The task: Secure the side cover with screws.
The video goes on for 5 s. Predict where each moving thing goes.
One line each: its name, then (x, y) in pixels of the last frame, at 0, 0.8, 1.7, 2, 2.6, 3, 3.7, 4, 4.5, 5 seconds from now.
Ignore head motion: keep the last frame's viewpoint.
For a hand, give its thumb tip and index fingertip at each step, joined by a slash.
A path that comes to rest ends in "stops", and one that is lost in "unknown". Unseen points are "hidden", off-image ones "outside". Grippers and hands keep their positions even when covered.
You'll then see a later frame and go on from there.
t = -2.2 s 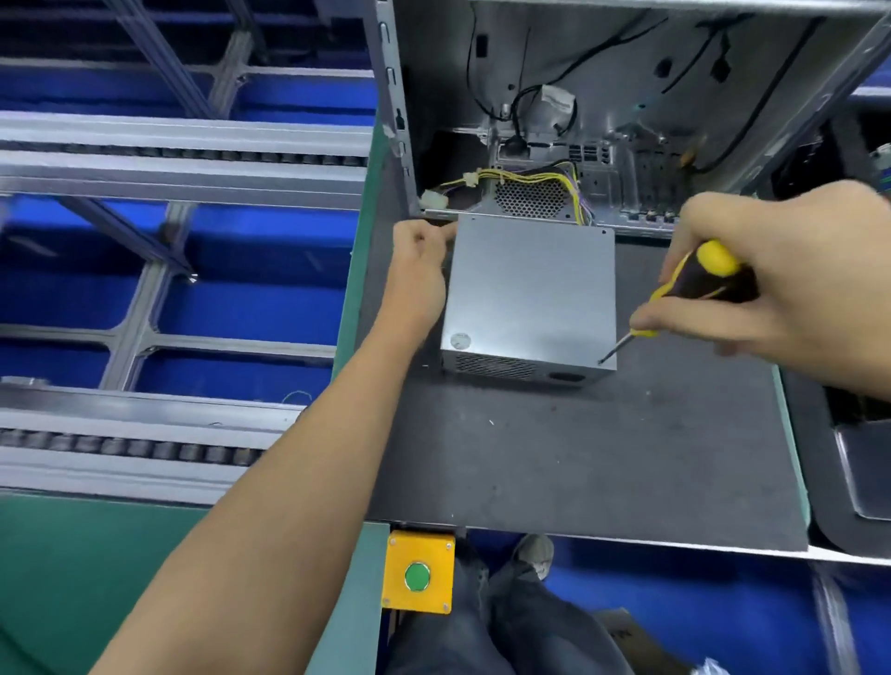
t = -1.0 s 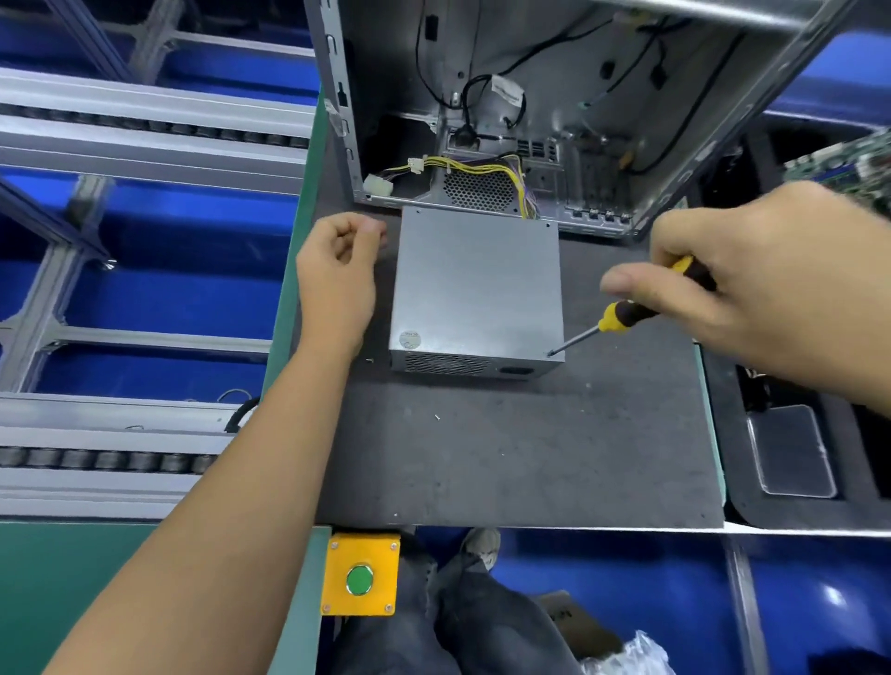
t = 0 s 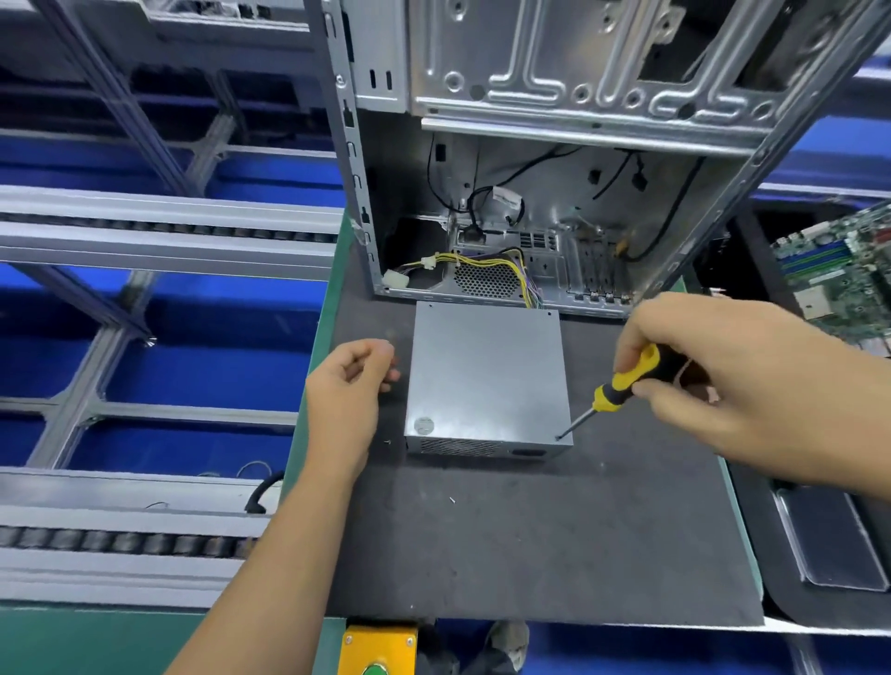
yellow and black screwdriver: (617, 390) (701, 310) (680, 281) (681, 272) (664, 272) (629, 245) (603, 229) (599, 239) (663, 220) (673, 237)
small silver screw: hidden hidden hidden (556, 309) (559, 313) (569, 299) (567, 299) (568, 300) (551, 275) (566, 271)
left hand: (382, 348)/(389, 349) (527, 304)/(546, 285) (546, 301)/(557, 288) (544, 312)/(550, 283) (549, 318)/(561, 292) (551, 314)/(552, 298) (547, 314)/(553, 296) (547, 313)/(553, 298) (540, 283)/(537, 260) (555, 281)/(542, 265)
right hand: (628, 392)/(629, 379) (716, 275)/(739, 271) (702, 249)/(717, 253) (715, 237)/(733, 240) (680, 238)/(699, 241) (617, 220)/(643, 214) (592, 226)/(600, 204) (569, 223)/(596, 205) (673, 187)/(686, 191) (699, 206)/(708, 211)

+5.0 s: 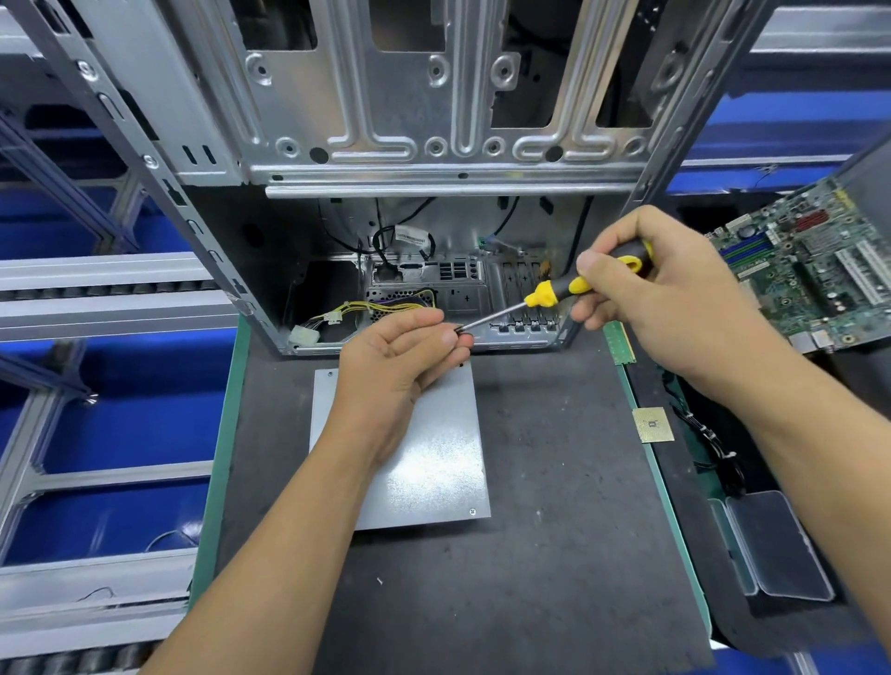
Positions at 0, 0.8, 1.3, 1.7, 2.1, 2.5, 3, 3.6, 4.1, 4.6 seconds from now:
yellow and black screwdriver: (561, 288) (565, 267) (514, 294) (493, 303) (480, 286) (475, 300) (483, 313) (470, 313) (490, 315) (507, 292)
small silver screw: (458, 331) (475, 341) (472, 354) (467, 359) (465, 357) (463, 361) stops
left hand: (450, 340)/(441, 318) (460, 345)/(463, 310) (463, 354)/(472, 314) (454, 360)/(459, 332) (445, 363)/(453, 345) (449, 363)/(456, 336) (442, 358)/(454, 330) (428, 369)/(433, 351) (441, 390)/(441, 373) (446, 388)/(445, 355)
right hand: (582, 253)/(592, 258) (572, 211)/(593, 236) (497, 253)/(533, 256) (459, 271)/(504, 256) (467, 277)/(481, 262) (453, 283)/(472, 269) (463, 277)/(470, 270) (466, 278)/(460, 274) (469, 308)/(467, 281) (487, 225)/(545, 251)

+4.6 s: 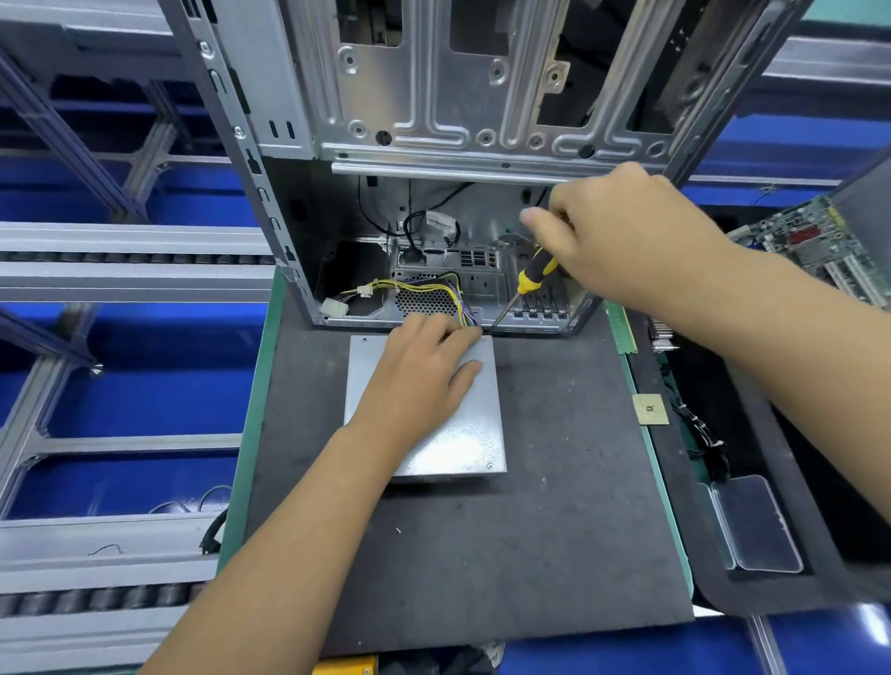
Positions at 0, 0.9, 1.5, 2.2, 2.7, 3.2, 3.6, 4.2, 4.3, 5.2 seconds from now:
yellow and black screwdriver: (537, 270) (524, 296) (515, 331) (464, 356) (446, 348) (440, 327) (434, 324) (443, 281) (441, 280) (406, 277)
small silver screw: hidden hidden hidden (351, 381) (351, 385) (354, 383) (352, 381) (364, 333) (364, 333) (352, 337)
left hand: (469, 359)/(469, 330) (295, 466)/(301, 464) (306, 442)/(314, 440) (345, 392)/(351, 375) (347, 390)/(351, 378) (350, 392)/(349, 373) (352, 391)/(347, 368) (353, 343)/(353, 313) (356, 343)/(363, 317) (384, 351)/(376, 326)
right hand: (526, 209)/(573, 236) (567, 247)/(561, 294) (558, 289)/(546, 336) (500, 312)/(501, 357) (459, 294)/(480, 340) (447, 299)/(462, 306) (442, 294)/(443, 307) (458, 253)/(460, 265) (453, 255)/(456, 264) (405, 260)/(422, 266)

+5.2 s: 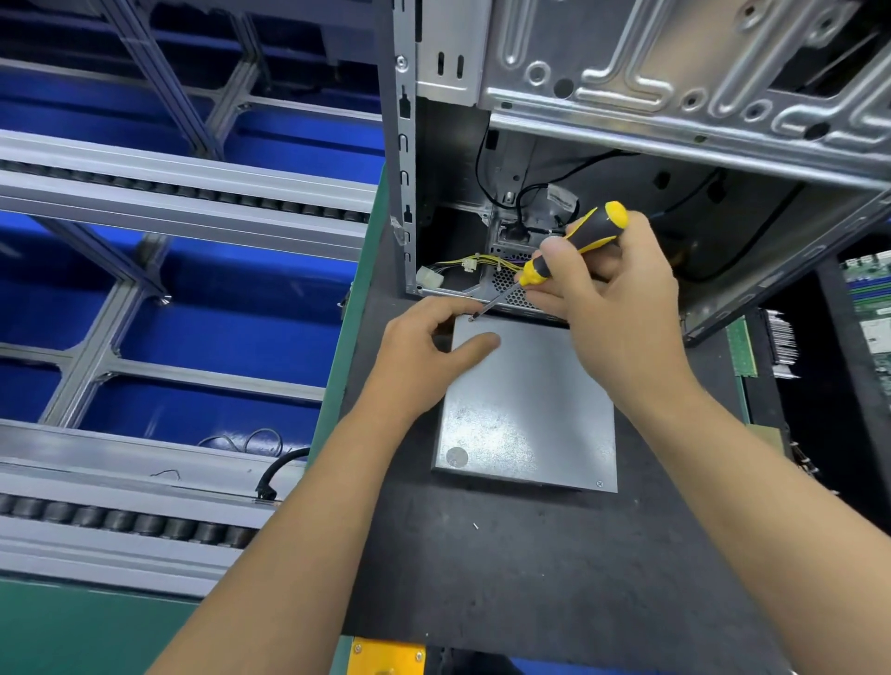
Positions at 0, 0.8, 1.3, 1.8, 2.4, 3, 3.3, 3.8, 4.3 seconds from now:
yellow and black screwdriver: (548, 260) (481, 258) (479, 260) (479, 258) (531, 266) (510, 263) (505, 261) (510, 261) (578, 268)
left hand: (491, 335)/(485, 307) (476, 324)/(474, 322) (370, 337)/(409, 339) (475, 411)/(450, 355) (474, 408)/(448, 359) (474, 412)/(449, 361) (473, 412)/(451, 361) (471, 413)/(451, 362) (466, 394)/(430, 348)
right hand: (554, 240)/(570, 249) (476, 263)/(468, 241) (472, 246)/(470, 230) (455, 231)/(480, 242) (534, 286)/(534, 256) (477, 237)/(522, 235) (485, 224)/(535, 231) (495, 244)/(536, 234) (601, 253)/(606, 266)

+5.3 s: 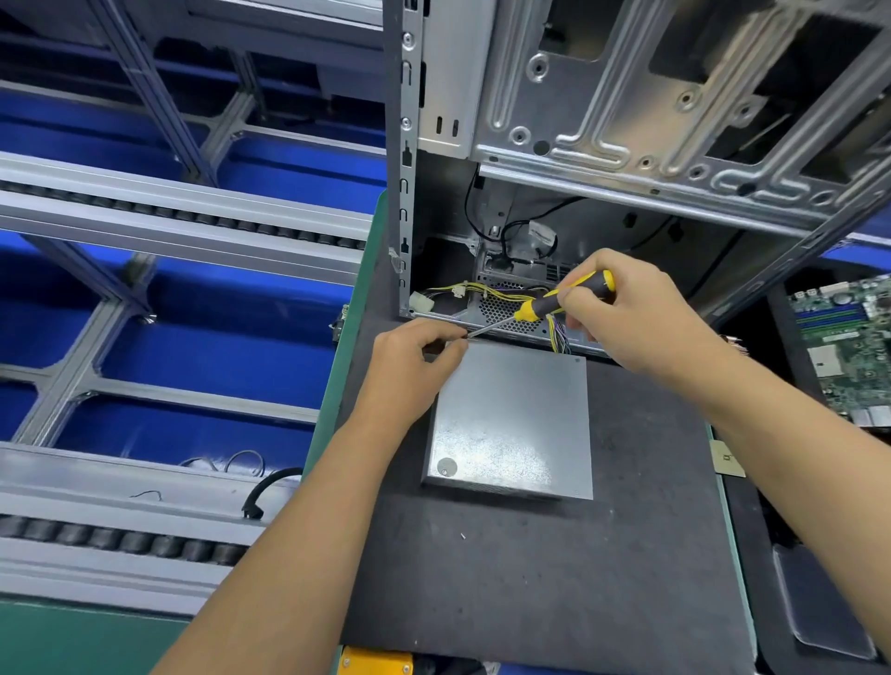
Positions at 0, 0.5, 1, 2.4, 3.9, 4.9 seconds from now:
yellow and black screwdriver: (543, 305) (510, 287) (469, 282) (481, 289) (489, 290) (495, 310)
small silver screw: (465, 338) (463, 339) (462, 337) (462, 337) (449, 349) (461, 354)
left hand: (456, 341)/(460, 331) (457, 342)/(462, 331) (457, 343)/(459, 337) (464, 342)/(464, 329) (368, 406)/(384, 438) (385, 395)/(397, 431)
right hand: (570, 287)/(562, 294) (521, 280)/(510, 275) (467, 281)/(464, 271) (464, 277)/(482, 279) (468, 267)/(521, 272) (516, 296)/(497, 281)

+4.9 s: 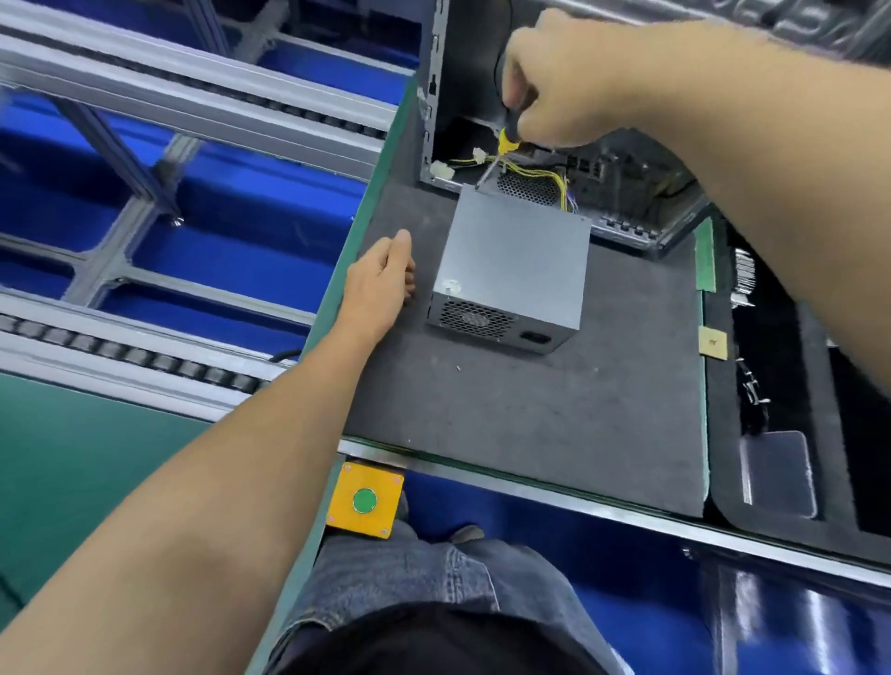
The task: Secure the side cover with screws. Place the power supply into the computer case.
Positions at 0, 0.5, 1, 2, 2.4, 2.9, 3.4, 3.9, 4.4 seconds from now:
yellow and black screwdriver: (512, 132) (518, 128) (523, 123) (510, 120) (512, 123) (520, 132) (677, 323) (787, 371) (763, 426)
small silver screw: (476, 188) (487, 185) (499, 182) (484, 178) (486, 180) (492, 174) hidden hidden hidden
left hand: (402, 233)/(409, 273) (449, 243)/(419, 274) (447, 243)/(417, 276) (410, 237)/(399, 270) (458, 371)/(464, 365) (477, 340)/(489, 339) (599, 319)/(632, 295) (670, 400)/(711, 374) (617, 392)/(632, 368)

